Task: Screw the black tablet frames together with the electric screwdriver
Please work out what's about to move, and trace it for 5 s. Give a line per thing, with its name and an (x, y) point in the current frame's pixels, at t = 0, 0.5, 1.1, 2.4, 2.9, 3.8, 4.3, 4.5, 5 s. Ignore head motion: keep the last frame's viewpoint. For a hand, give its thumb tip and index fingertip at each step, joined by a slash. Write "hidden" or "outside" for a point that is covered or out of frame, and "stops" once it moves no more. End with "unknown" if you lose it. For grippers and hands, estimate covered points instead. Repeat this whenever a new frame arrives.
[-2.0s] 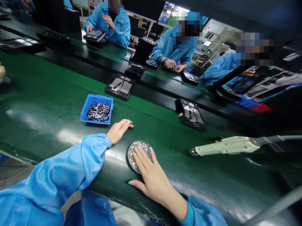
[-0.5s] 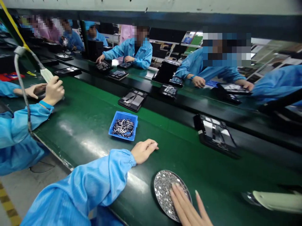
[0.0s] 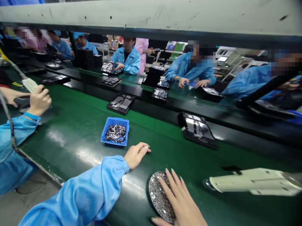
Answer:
round metal screw tray: (164, 196) (159, 197) (169, 188) (163, 183) (164, 199) (163, 186) (163, 184) stops
left hand: (147, 147)/(149, 148) (147, 148)/(149, 149) (169, 169)/(166, 159) (166, 171)/(172, 161) (160, 176)/(165, 166) (176, 217)/(174, 184) (174, 210)/(174, 183) (170, 206)/(172, 184) (172, 216)/(174, 192)
right hand: (156, 219)/(161, 183) (157, 198)/(154, 175) (159, 208)/(171, 164) (155, 196)/(162, 161) (154, 215)/(164, 168) (163, 215)/(181, 172) (162, 214)/(182, 174) (161, 213)/(180, 174) (162, 210)/(186, 177)

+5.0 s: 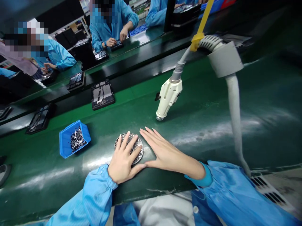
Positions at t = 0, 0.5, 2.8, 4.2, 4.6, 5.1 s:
round metal screw tray: (129, 149) (130, 149) (182, 125) (185, 127) stops
cream electric screwdriver: (168, 98) (168, 98) (168, 98) (231, 88) (211, 90) (190, 97)
black tablet frame: (102, 94) (102, 94) (118, 119) (159, 120) (159, 120) (145, 131)
left hand: (144, 165)/(141, 147) (132, 162)/(128, 144) (106, 123)/(107, 123) (178, 141)/(173, 122) (186, 144)/(175, 121) (135, 129)/(128, 119)
right hand: (143, 164)/(140, 131) (143, 166)/(141, 131) (170, 131)/(187, 109) (221, 81)/(209, 82) (200, 87)/(195, 98) (173, 96)/(176, 110)

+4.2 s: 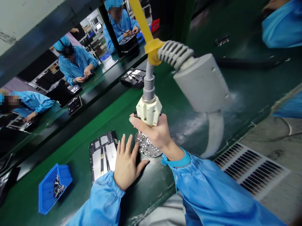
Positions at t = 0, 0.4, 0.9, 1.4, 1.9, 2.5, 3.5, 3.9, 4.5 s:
cream electric screwdriver: (149, 114) (139, 118) (133, 123) (132, 124) (133, 126) (98, 191) (109, 186) (125, 159) (146, 124)
black tablet frame: (104, 157) (104, 157) (102, 169) (109, 169) (114, 169) (114, 169) (123, 164) (121, 177) (117, 183)
left hand: (147, 159)/(138, 142) (153, 160)/(139, 141) (104, 162)/(100, 152) (94, 165)/(93, 162) (77, 176)/(79, 173) (66, 174)/(66, 180) (106, 146)/(109, 144) (104, 149)/(108, 149) (89, 153)/(90, 152)
right hand: (130, 119)/(130, 116) (122, 125)/(128, 130) (115, 130)/(126, 137) (114, 131)/(123, 137) (117, 131)/(126, 136) (87, 203)/(94, 193) (97, 203)/(95, 193) unknown

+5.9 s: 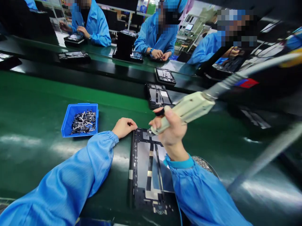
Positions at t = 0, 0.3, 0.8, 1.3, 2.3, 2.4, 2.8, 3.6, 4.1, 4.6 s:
cream electric screwdriver: (184, 112) (157, 107) (154, 107) (168, 116) outside outside outside (266, 167) (262, 165) (251, 161)
black tablet frame: (152, 171) (152, 171) (152, 171) (152, 171) (104, 84) (100, 83) (82, 81) stops
black tablet frame: (159, 96) (159, 96) (159, 96) (159, 96) (159, 96) (159, 96) (156, 108) (148, 141) (152, 154) (152, 154)
left hand: (136, 127)/(136, 129) (136, 128)/(137, 129) (134, 127)/(136, 129) (133, 126)/(133, 127) (107, 66)/(102, 67) unknown
right hand: (165, 107)/(156, 113) (143, 103)/(140, 109) (139, 104)/(138, 112) (152, 117)/(144, 115) outside/(267, 150) unknown

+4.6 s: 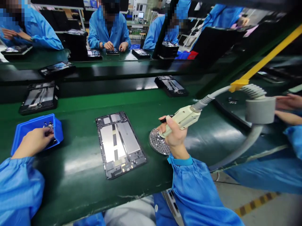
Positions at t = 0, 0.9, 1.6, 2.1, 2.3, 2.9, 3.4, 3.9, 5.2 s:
cream electric screwdriver: (182, 120) (168, 146) (142, 154) (199, 128) (197, 125) (187, 124) (187, 124) (187, 128) (95, 97)
small metal bracket: hidden hidden (134, 135) (130, 141) (123, 132) (104, 124) (99, 119) (97, 117) (101, 120)
left hand: (55, 135)/(53, 134) (49, 129)/(45, 130) (129, 139)/(133, 140) (128, 141)/(132, 144) (121, 135)/(123, 134) (107, 126)/(101, 122) (98, 120)/(94, 120) (97, 117)/(95, 120) (101, 121)/(102, 123)
right hand: (165, 117)/(163, 125) (153, 149)/(140, 144) (128, 159)/(123, 158) (186, 126)/(169, 130) (183, 121)/(171, 126) (170, 122)/(163, 127) (171, 122)/(163, 127) (178, 123)/(165, 122) (81, 98)/(88, 106)

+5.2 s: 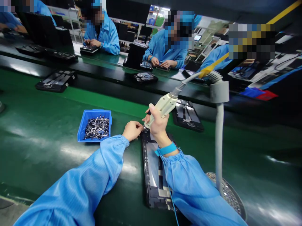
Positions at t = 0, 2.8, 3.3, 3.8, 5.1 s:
cream electric screwdriver: (162, 109) (291, 188) outside (264, 220) outside
right hand: (149, 105)/(147, 113) (259, 172)/(234, 171) outside/(252, 180) (232, 212)/(201, 192) (276, 178)/(241, 170)

